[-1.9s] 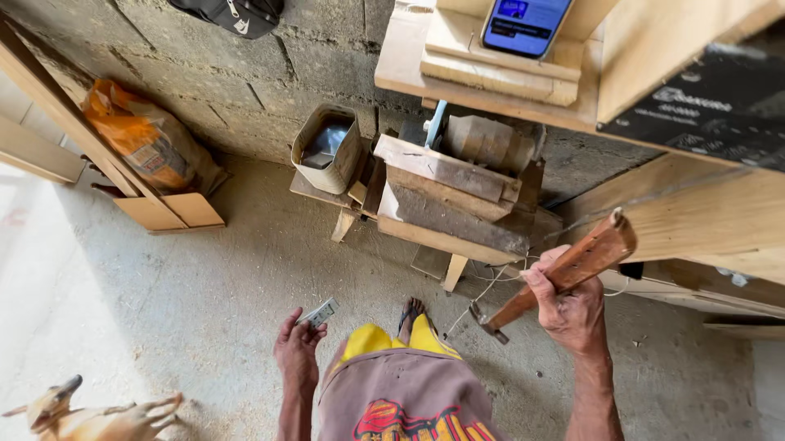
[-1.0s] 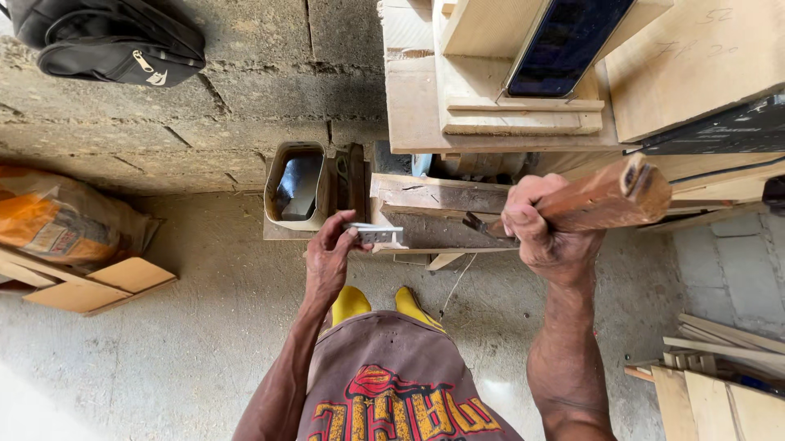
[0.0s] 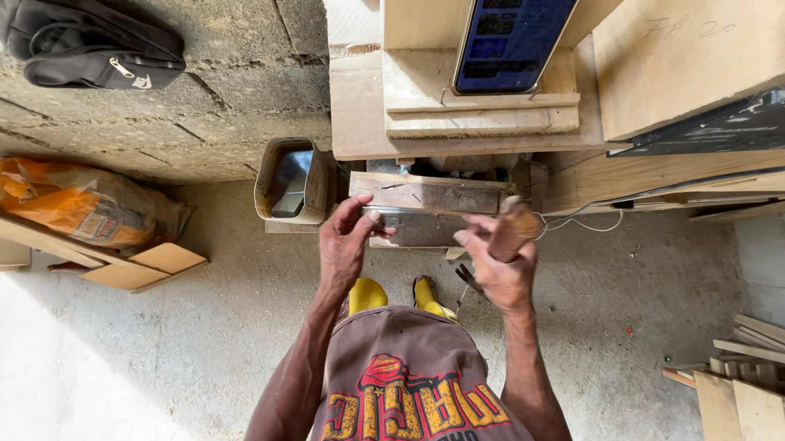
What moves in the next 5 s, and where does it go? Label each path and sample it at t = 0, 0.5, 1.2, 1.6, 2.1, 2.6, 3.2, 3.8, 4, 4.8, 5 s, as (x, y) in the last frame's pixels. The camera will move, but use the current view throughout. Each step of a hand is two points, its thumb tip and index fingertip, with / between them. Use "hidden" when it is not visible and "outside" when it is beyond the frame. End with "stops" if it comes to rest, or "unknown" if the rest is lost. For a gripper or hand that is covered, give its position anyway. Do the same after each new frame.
claw hammer with long wooden handle: (497, 245) (487, 263) (472, 271) (478, 255) (508, 256) (450, 266) (370, 260) (459, 271) (463, 264) (489, 268) (497, 285)
slotted metal planer blade: (392, 213) (425, 239) (301, 177) outside outside outside outside hidden hidden hidden hidden
slotted metal planer blade: (392, 217) (425, 243) (298, 180) outside outside outside (351, 229) (408, 242) (417, 242) (401, 185) (408, 185)
left hand: (372, 214)/(372, 195) (405, 237)/(406, 223) (269, 188)/(276, 178) outside outside outside (347, 217)/(351, 208) (406, 244)/(404, 228) (417, 243)/(415, 250) (377, 181)/(371, 171) (381, 180)/(377, 174)
right hand: (464, 237)/(471, 226) (452, 253)/(454, 243) (446, 251)/(443, 243) (449, 254)/(449, 249) (482, 256)/(488, 245) (425, 257)/(425, 251) (370, 256)/(372, 223) (427, 250)/(429, 257) (433, 245)/(436, 250) (465, 247)/(463, 241) (473, 262)/(470, 258)

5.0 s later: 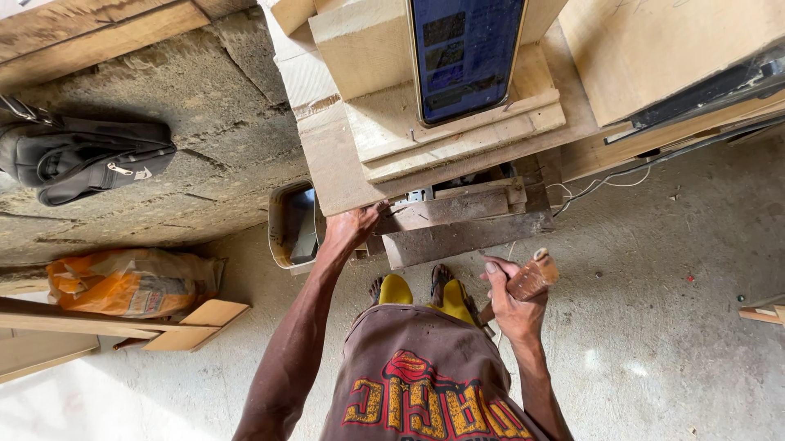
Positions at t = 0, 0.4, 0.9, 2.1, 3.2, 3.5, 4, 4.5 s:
claw hammer with long wooden handle: (520, 284) (542, 291) (625, 293) (388, 226) (651, 203) (611, 176) (620, 229) (665, 285)
slotted metal planer blade: (408, 198) (411, 197) hidden hidden hidden hidden (296, 184) (326, 162)
left hand: (380, 201)/(376, 195) (386, 199)/(386, 191) (368, 205)/(366, 195) (375, 163)/(373, 167) (379, 173)/(366, 164) (366, 169)/(360, 163) (287, 197)/(293, 194) (323, 170)/(315, 155)
right hand: (489, 266)/(486, 261) (512, 267)/(509, 258) (578, 258)/(564, 246) (369, 241)/(373, 234) (649, 168)/(659, 180) (590, 134)/(605, 141) (705, 170)/(688, 256) outside/(744, 326)

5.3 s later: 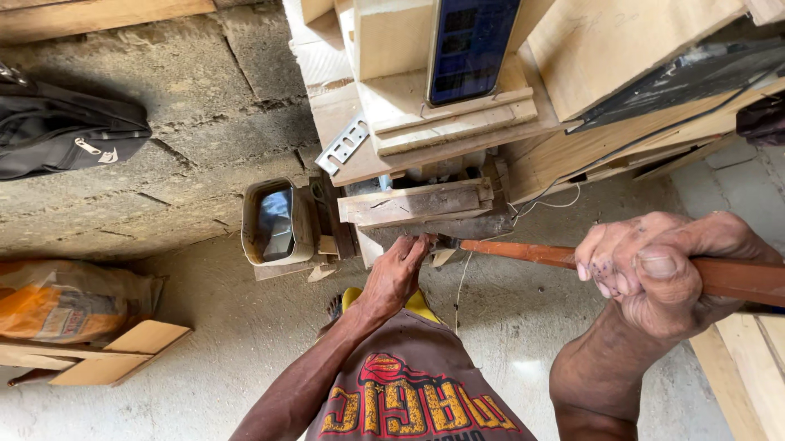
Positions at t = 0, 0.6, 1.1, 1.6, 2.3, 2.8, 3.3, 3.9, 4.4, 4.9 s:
claw hammer with long wooden handle: (601, 261) (630, 295) (560, 294) (441, 299) (506, 293) (525, 284) (527, 287) (557, 293) (574, 228) (530, 194)
left hand: (414, 261)/(432, 235) (425, 271)/(445, 247) (385, 239)/(389, 236) (380, 214)/(386, 206) (445, 198)/(449, 195) (449, 204)/(450, 173) (442, 206)/(440, 175) (419, 218)/(415, 200) (385, 219)/(385, 204) (396, 223)/(399, 201)
right hand: (654, 252)/(649, 271) (649, 287)/(650, 288) (665, 307)/(619, 307) (508, 348)/(489, 344) (497, 313)/(505, 306) (506, 282)/(523, 244) (507, 280)/(520, 239) (519, 277)/(523, 239) (487, 220)/(485, 207) (457, 208)/(467, 203)

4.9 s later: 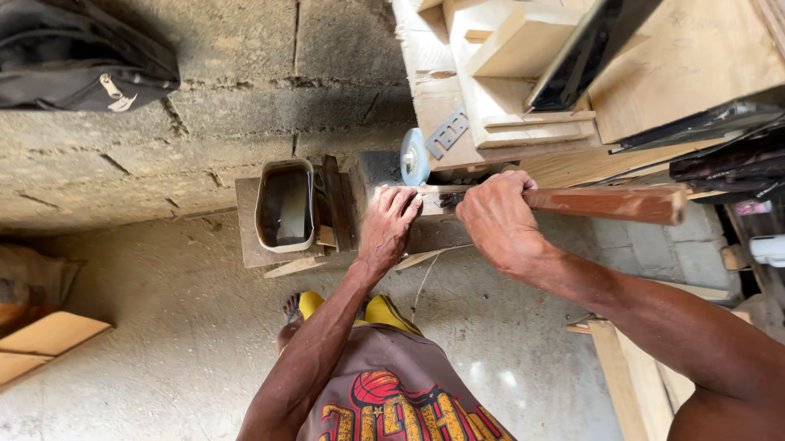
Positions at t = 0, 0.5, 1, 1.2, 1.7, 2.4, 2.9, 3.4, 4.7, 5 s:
claw hammer with long wooden handle: (558, 202) (537, 196) (554, 194) (561, 196) (583, 200) (595, 218) (600, 306) (521, 334) (510, 312) (512, 306)
thin dark wooden strip with nails: (442, 201) (442, 201) (442, 201) (442, 201) (442, 201) (442, 201) (454, 230) (457, 243) (485, 221) (475, 214)
left hand: (412, 218)/(420, 198) (416, 218)/(423, 197) (417, 222)/(422, 199) (416, 224)/(422, 198) (417, 225)/(422, 202) (429, 228)/(428, 207) (441, 257)/(447, 250) (432, 280)/(441, 255) (450, 265)/(465, 239) (437, 263)/(453, 236)
right hand: (489, 208)/(498, 205) (475, 210)/(484, 208) (490, 209)/(498, 212) (498, 206)/(507, 212) (511, 205)/(522, 213) (519, 216)/(521, 206) (550, 294)/(548, 256) (497, 323)/(516, 306) (489, 304)/(510, 293) (491, 301)/(512, 286)

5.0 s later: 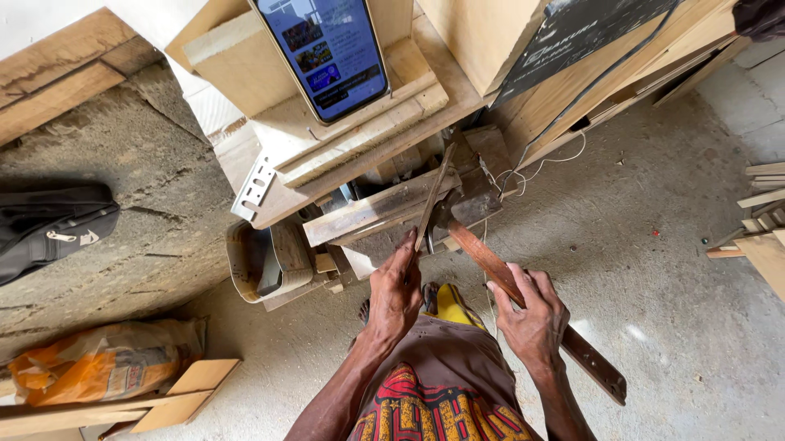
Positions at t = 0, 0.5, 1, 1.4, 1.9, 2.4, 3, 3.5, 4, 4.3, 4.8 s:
claw hammer with long wooden handle: (518, 288) (516, 287) (510, 289) (504, 289) (487, 285) (470, 275) (420, 279) (378, 292) (365, 300) (362, 300) (364, 287)
thin dark wooden strip with nails: (433, 200) (428, 205) (425, 205) (417, 210) (413, 200) (402, 205) (336, 237) (303, 235) (299, 225) (290, 212) (281, 226)
left hand: (409, 267)/(416, 234) (396, 261)/(408, 226) (390, 256)/(403, 221) (390, 265)/(402, 221) (389, 249)/(389, 229) (383, 255)/(378, 229) (333, 266)/(329, 250) (304, 268)/(301, 254) (297, 274)/(292, 261) (296, 271)/(290, 255) (277, 263)/(274, 245)
right hand: (492, 287)/(511, 264) (491, 285)/(504, 259) (485, 284)/(497, 261) (482, 285)/(495, 262) (466, 281)/(486, 268) (453, 275)/(478, 269) (408, 282)/(419, 274) (369, 302)/(381, 302) (356, 310)/(371, 308) (351, 305)/(366, 305) (354, 299)/(368, 305)

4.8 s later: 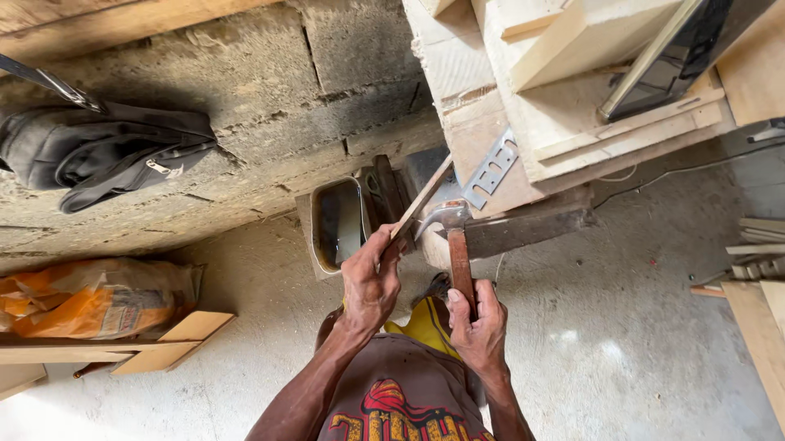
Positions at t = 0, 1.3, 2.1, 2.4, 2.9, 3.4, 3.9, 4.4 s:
claw hammer with long wooden handle: (462, 279) (505, 279) (498, 254) (497, 254) (499, 250) (498, 250) (499, 248) (506, 250)
thin dark wooden strip with nails: (417, 206) (407, 217) (401, 226) (401, 225) (403, 225) stops
left hand: (397, 243)/(402, 224) (382, 259)/(384, 250) (374, 270)/(378, 265) (376, 270)/(381, 264) (377, 269)/(382, 265) (379, 267)/(385, 261) stops
right hand: (452, 291)/(462, 298) (489, 280)/(500, 279) (488, 249)/(499, 243) (489, 250)/(499, 243) (486, 251)/(499, 245) (489, 250)/(490, 256) (487, 249)/(496, 246) (495, 249)/(506, 236)

